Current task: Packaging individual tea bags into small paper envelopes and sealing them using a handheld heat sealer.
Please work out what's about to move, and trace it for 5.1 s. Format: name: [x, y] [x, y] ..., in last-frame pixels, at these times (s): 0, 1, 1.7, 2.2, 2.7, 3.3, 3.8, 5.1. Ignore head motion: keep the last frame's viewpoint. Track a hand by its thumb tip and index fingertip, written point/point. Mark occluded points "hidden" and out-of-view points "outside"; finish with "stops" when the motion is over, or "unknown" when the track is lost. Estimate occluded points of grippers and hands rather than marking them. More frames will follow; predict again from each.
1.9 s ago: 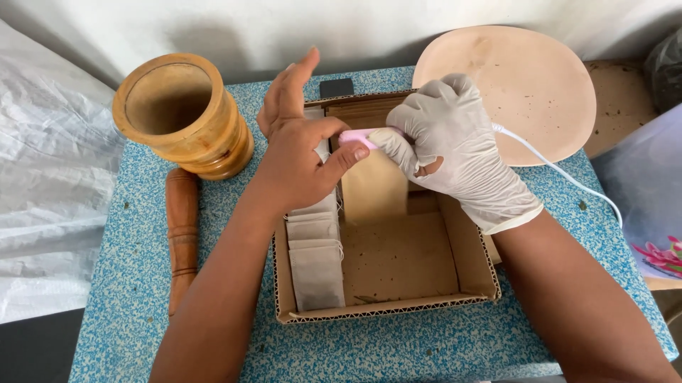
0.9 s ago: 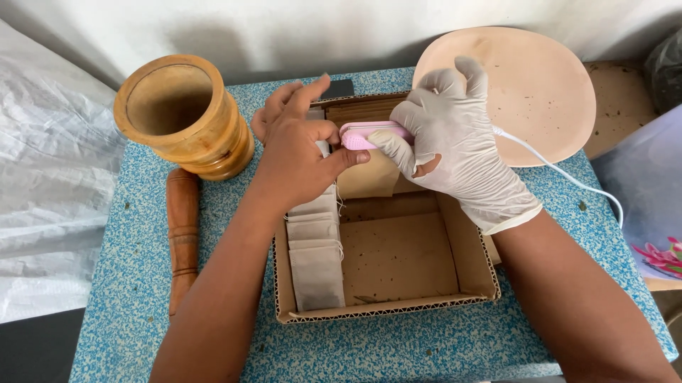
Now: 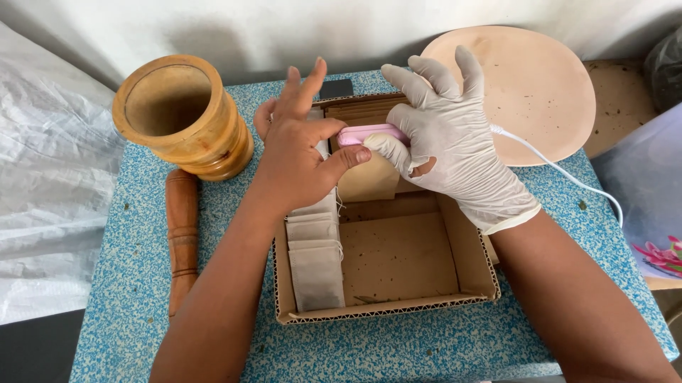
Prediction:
pink handheld heat sealer: [373, 134] [370, 133] [369, 137] [368, 139] [369, 140] [368, 139] [372, 124] [482, 122]
brown paper envelope: [368, 172] [366, 171] [367, 170] [369, 182] [368, 171] [368, 171] [367, 159] [380, 146]
left hand: [368, 154]/[348, 149] [365, 144]/[335, 156] [366, 155]/[337, 155] [381, 167]/[348, 144] [369, 154]/[338, 154] [372, 155]/[336, 155] [363, 155]/[338, 161] [471, 135]/[482, 91]
right hand: [371, 138]/[408, 136] [380, 115]/[409, 131] [379, 114]/[411, 131] [378, 118]/[413, 134] [380, 115]/[413, 135] [378, 113]/[413, 131] [384, 105]/[421, 132] [489, 132]/[515, 112]

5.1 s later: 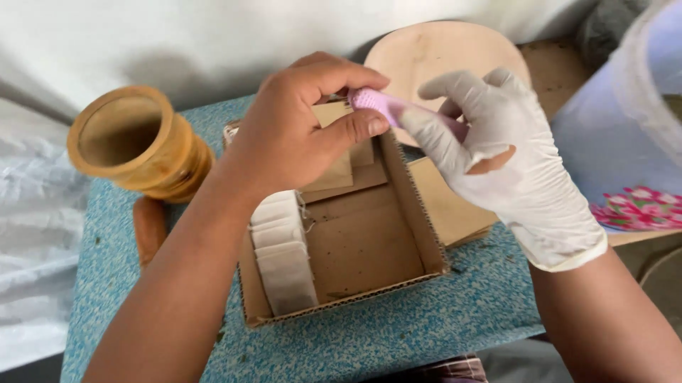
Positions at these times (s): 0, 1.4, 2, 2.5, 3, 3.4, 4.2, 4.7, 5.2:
pink handheld heat sealer: [403, 111] [518, 199] [530, 188] [520, 190] stops
brown paper envelope: [328, 151] [328, 151] [328, 151] [352, 138] [321, 148] [322, 147] [324, 147] [327, 146] [329, 145]
left hand: [383, 123]/[386, 83] [567, 254]/[517, 178] [571, 229]/[525, 159] [376, 152]/[361, 102] [309, 161]/[287, 111] [300, 155]/[286, 116] [318, 165]/[285, 128] [311, 153]/[284, 132] [298, 150]/[296, 131]
right hand: [404, 118]/[429, 97] [498, 215]/[540, 199] [509, 192]/[541, 175] [379, 145]/[378, 111] [341, 148]/[337, 120] [345, 163]/[333, 111] [347, 165]/[334, 104] [344, 168]/[337, 95] [334, 164]/[314, 81]

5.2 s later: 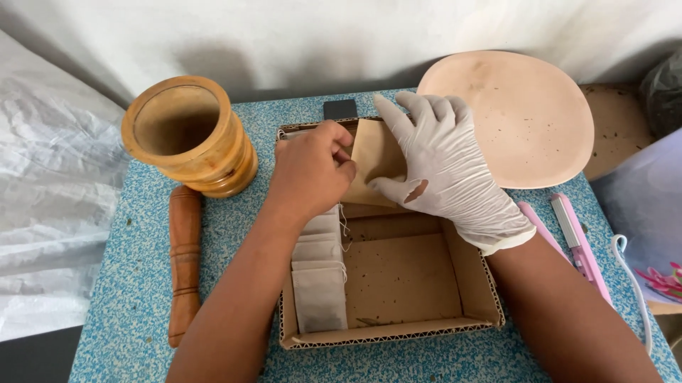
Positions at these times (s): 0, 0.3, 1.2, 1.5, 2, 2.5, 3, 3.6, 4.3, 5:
brown paper envelope: [377, 164] [385, 158] [396, 163] [390, 169] [385, 172] [383, 170] [383, 170] [386, 170] stops
left hand: [348, 166]/[349, 146] [356, 154]/[358, 141] [358, 143]/[367, 135] [352, 145]/[357, 135] [351, 164]/[354, 145] [351, 168]/[356, 145] [344, 166]/[346, 145] [337, 155]/[334, 146] [332, 159]/[337, 148] [323, 167]/[331, 155]
right hand: [381, 186]/[379, 100] [388, 149]/[391, 93] [396, 141]/[405, 92] [396, 133]/[396, 114] [394, 156]/[409, 158] [404, 164]/[414, 155] [403, 164]/[415, 148] [396, 164]/[422, 147] [395, 163]/[421, 151] [387, 165]/[390, 147]

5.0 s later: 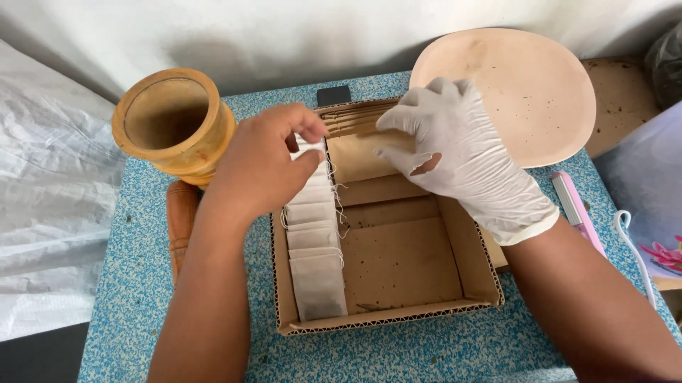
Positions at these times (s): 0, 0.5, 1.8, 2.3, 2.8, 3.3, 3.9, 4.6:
white drawstring tea bag: [311, 179] [311, 179] [319, 181] [314, 170] [318, 148] [348, 159] [370, 166] [388, 146]
left hand: [314, 154]/[321, 141] [297, 181]/[310, 180] [305, 170]/[303, 190] [302, 148]/[312, 152] [308, 120]/[322, 125] [343, 144]/[352, 123] [359, 169]/[351, 133] [337, 188]/[354, 106]
right hand: [379, 150]/[382, 131] [365, 203]/[325, 184] [371, 216]/[319, 186] [370, 226]/[315, 198] [371, 224]/[353, 236] [403, 151]/[372, 153] [386, 141]/[372, 104] [412, 130]/[387, 98]

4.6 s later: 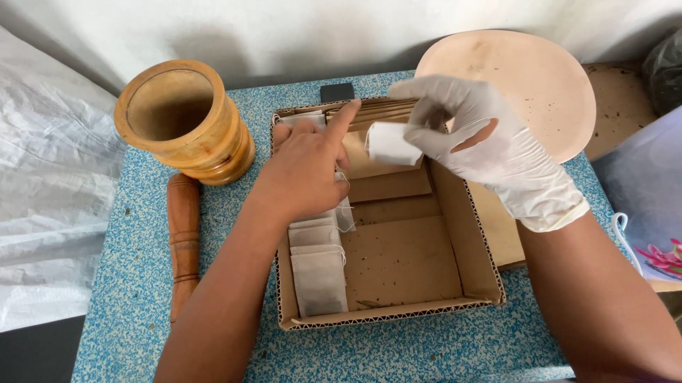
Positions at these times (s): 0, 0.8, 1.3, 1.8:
white drawstring tea bag: [393, 144] [381, 161] [378, 164] [378, 156]
left hand: [339, 185]/[358, 104] [345, 197]/[351, 104] [354, 154]/[351, 162] [354, 147]/[346, 133]
right hand: [417, 128]/[393, 96] [396, 148]/[376, 114] [397, 140]/[375, 117] [391, 140]/[383, 107]

